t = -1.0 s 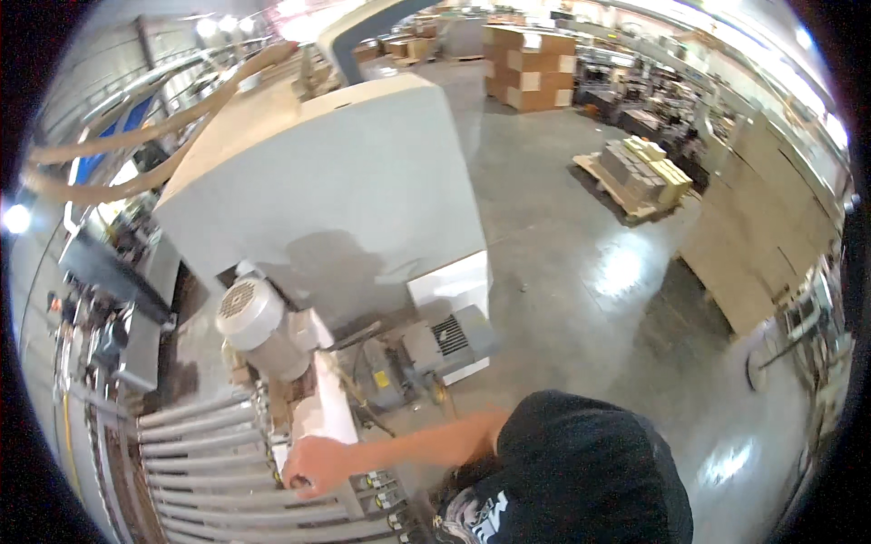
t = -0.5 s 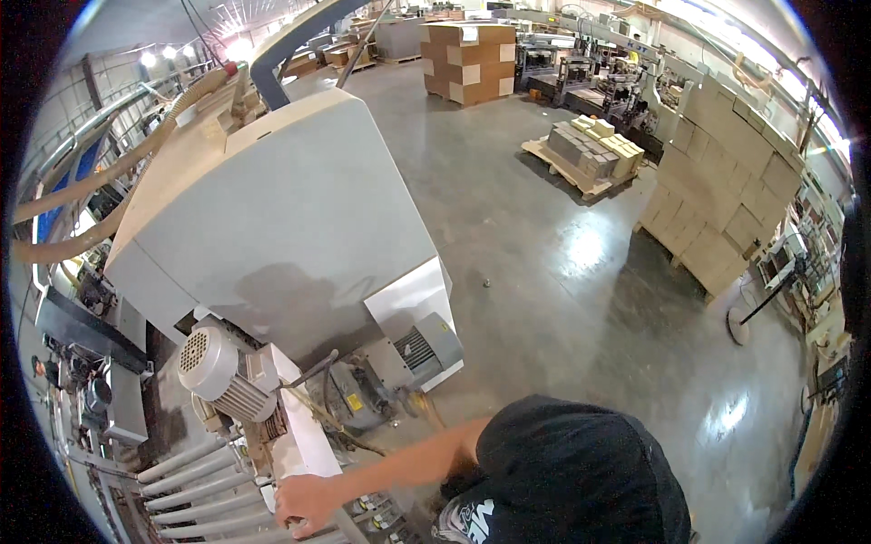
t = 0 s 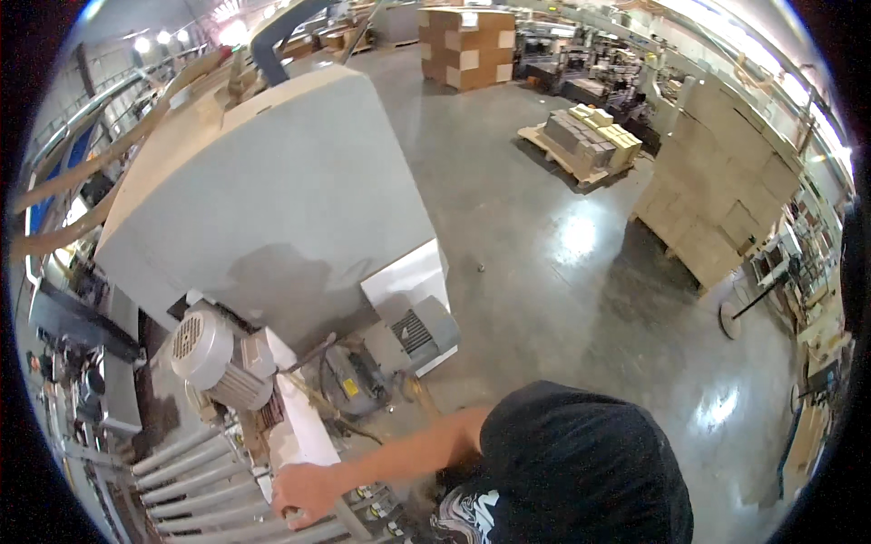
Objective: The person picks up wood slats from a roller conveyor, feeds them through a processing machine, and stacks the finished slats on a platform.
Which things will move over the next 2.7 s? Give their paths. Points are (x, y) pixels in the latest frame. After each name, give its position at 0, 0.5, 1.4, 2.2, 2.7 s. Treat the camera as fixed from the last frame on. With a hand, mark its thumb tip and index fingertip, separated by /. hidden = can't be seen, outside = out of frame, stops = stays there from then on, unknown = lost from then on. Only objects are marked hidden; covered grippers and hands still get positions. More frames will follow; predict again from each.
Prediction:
gray-brown wood slat: hidden (325, 521) outside outside outside
right hand: (301, 526)/(294, 514) (292, 517)/(286, 507) (294, 511)/(293, 504) (286, 501)/(283, 494) (288, 483)/(284, 478)

